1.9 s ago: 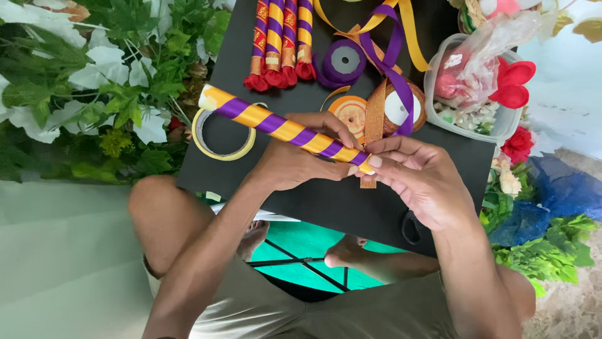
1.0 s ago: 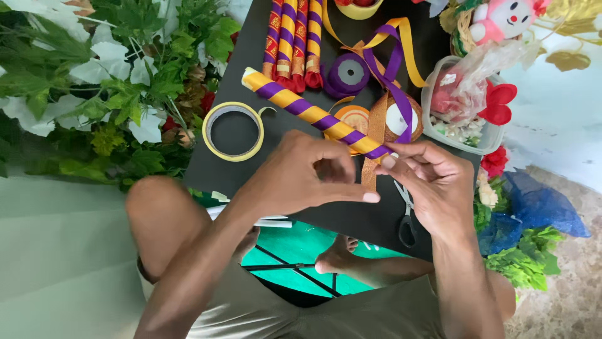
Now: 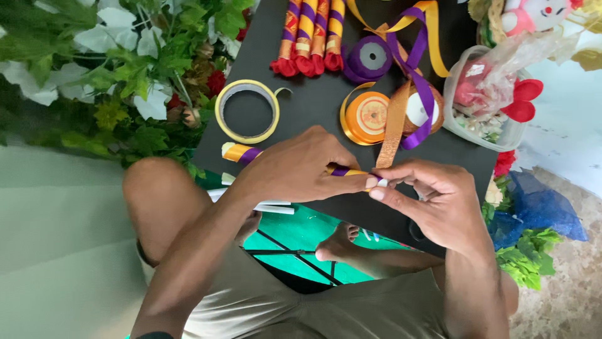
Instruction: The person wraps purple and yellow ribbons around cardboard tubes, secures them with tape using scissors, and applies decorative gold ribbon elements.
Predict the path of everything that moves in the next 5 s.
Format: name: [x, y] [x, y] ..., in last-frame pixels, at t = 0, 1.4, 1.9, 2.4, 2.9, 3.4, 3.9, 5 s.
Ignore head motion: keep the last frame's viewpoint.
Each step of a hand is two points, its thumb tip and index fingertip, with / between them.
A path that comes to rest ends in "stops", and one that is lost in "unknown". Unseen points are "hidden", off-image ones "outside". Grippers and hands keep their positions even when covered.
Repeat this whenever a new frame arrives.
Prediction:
purple and yellow ribbon-wrapped tube: [305, 167] [178, 105] [206, 115] [289, 141] [304, 150] [298, 150] [299, 152] [294, 148]
small piece of masking tape: [228, 178] [222, 180] [246, 203] [379, 158] [375, 155] [370, 154] [370, 152] hidden
left hand: [377, 180]/[318, 175] [221, 79]/[222, 114] [274, 90]/[234, 120] [360, 141]/[304, 140] [367, 154]/[329, 170] [364, 152]/[325, 167] [367, 151]/[325, 167] [362, 151]/[327, 162]
right hand: [374, 193]/[377, 179] [234, 184]/[231, 190] [258, 212]/[263, 206] [385, 165]/[388, 161] [377, 161]/[373, 160] [371, 161]/[371, 160] [370, 162]/[371, 158] [375, 160]/[368, 145]

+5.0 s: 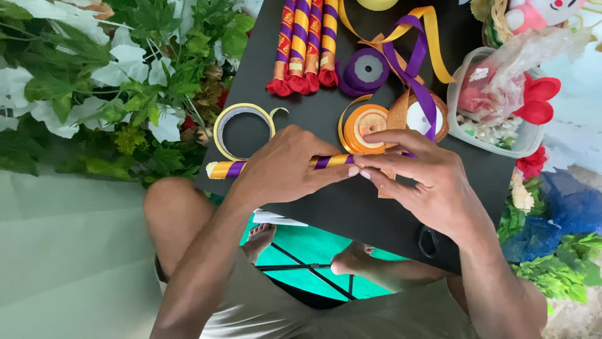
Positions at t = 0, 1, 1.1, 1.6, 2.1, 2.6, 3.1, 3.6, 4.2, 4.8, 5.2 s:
purple and yellow ribbon-wrapped tube: [285, 167] [294, 166] [293, 165] [295, 167] [297, 173] [299, 168] [300, 169] [296, 182] [318, 193] [400, 91] [400, 97]
left hand: [355, 167]/[321, 179] [361, 164]/[330, 179] [360, 164]/[334, 178] [360, 169]/[330, 180] [358, 175]/[330, 185] [357, 171]/[338, 179] [359, 174]/[349, 177] [357, 197]/[340, 196] [367, 234]/[368, 210] [283, 167]/[251, 75] [275, 159]/[261, 104]
right hand: [368, 175]/[358, 160] [375, 172]/[365, 146] [374, 173]/[365, 149] [374, 163]/[366, 161] [373, 170]/[370, 171] [371, 176]/[366, 166] [375, 164]/[369, 162] [370, 200]/[360, 180] [381, 228]/[376, 221] [434, 142]/[444, 126] [429, 143]/[445, 124]

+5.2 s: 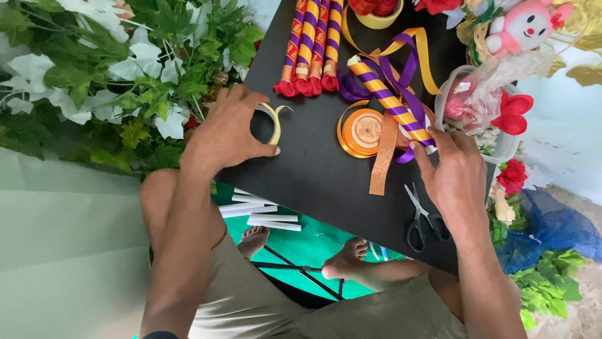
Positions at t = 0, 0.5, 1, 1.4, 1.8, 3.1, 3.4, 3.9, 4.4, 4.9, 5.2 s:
yellow masking tape roll: [256, 125] [245, 175] [221, 236] [209, 237] [207, 236] [206, 235] [205, 233] [209, 230] [206, 235] stops
left hand: [277, 153]/[267, 103] [254, 182]/[264, 142] [224, 221]/[254, 205] [220, 221]/[241, 201] [218, 220]/[242, 198] [216, 216]/[236, 187] [216, 216]/[234, 187] [218, 215]/[233, 187] [219, 222]/[235, 206] [217, 226]/[228, 206] [216, 229]/[228, 208]
right hand: [417, 146]/[432, 129] [439, 145]/[458, 130] [301, 213]/[301, 199] [235, 195]/[239, 181] [227, 188]/[229, 184] [224, 185]/[229, 185] [225, 181]/[235, 176] [226, 177]/[240, 171] [230, 182]/[247, 183] [223, 181]/[248, 178] [226, 182]/[253, 179]

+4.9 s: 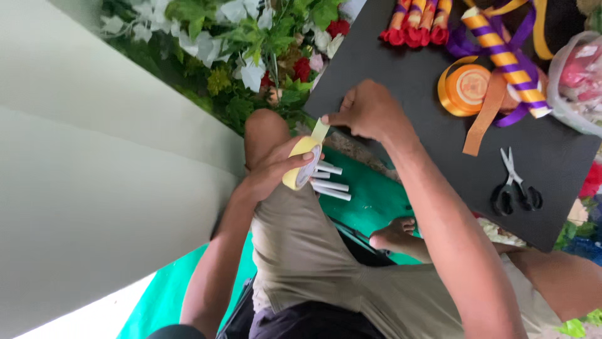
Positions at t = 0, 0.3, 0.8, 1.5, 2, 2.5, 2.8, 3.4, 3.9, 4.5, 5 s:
yellow masking tape roll: [302, 163] [303, 166] [301, 183] [287, 204] [283, 209] [293, 198] [300, 188] [305, 174] stops
black-handled scissors: [514, 183] [514, 183] [514, 183] [514, 183] [514, 183] [514, 183] [514, 183] [514, 183] [518, 186] [528, 209] [366, 163]
left hand: [315, 156]/[320, 143] [313, 158]/[320, 145] [313, 172]/[310, 164] [298, 187]/[306, 188] [298, 192]/[297, 192] [296, 192]/[316, 161] [318, 142]/[328, 147] [320, 130]/[323, 137] stops
right hand: [320, 118]/[341, 120] [323, 119]/[346, 121] [324, 118]/[346, 123] [323, 120]/[344, 125] [322, 121]/[345, 123] [322, 119]/[344, 124] [322, 117]/[343, 122] [324, 115]/[343, 114] [520, 205]/[542, 197] [522, 227]/[545, 218] [350, 168]/[380, 191]

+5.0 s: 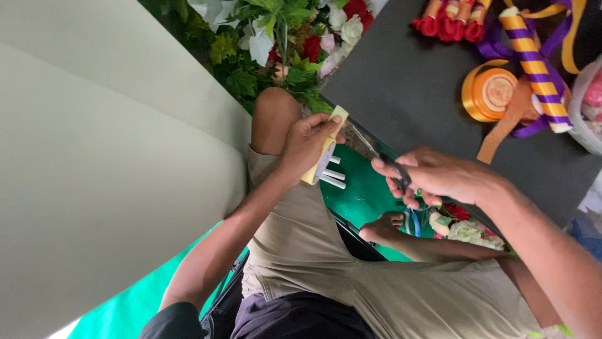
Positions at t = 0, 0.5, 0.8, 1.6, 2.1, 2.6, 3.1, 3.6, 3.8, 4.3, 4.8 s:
yellow masking tape roll: [319, 161] [319, 161] [319, 160] [320, 162] [320, 161] [312, 169] [325, 166] [330, 165] stops
black-handled scissors: [386, 160] [372, 138] [371, 135] [369, 132] [370, 132] [363, 137] [398, 104] [375, 97] [371, 96] [365, 95] [363, 94]
left hand: [339, 119]/[342, 128] [341, 119]/[345, 129] [344, 119]/[344, 128] [344, 121]/[345, 127] [344, 121]/[345, 125] [333, 128]/[336, 135] [350, 128]/[354, 134] [357, 126]/[358, 132] stops
right hand: [371, 164]/[398, 192] [357, 139]/[394, 169] [355, 141]/[386, 164] [360, 142]/[391, 159] [364, 145]/[397, 158] [357, 151]/[393, 163] [386, 123]/[407, 132] [375, 117]/[384, 115] [372, 113]/[383, 113] [363, 111]/[382, 111] [368, 111]/[385, 116]

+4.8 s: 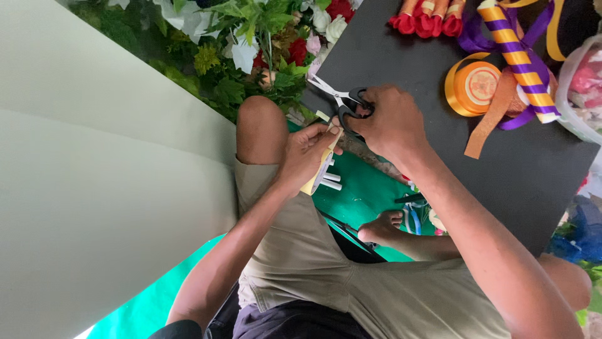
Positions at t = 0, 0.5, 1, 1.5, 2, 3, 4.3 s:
black-handled scissors: [341, 98] [353, 107] [345, 97] [343, 97] [370, 125] [369, 153] [364, 148]
right hand: [349, 114]/[366, 118] [362, 123]/[373, 124] [352, 110]/[372, 121] [353, 108]/[372, 117] [373, 144]/[391, 149] [353, 160]/[388, 181] [347, 160]/[388, 176]

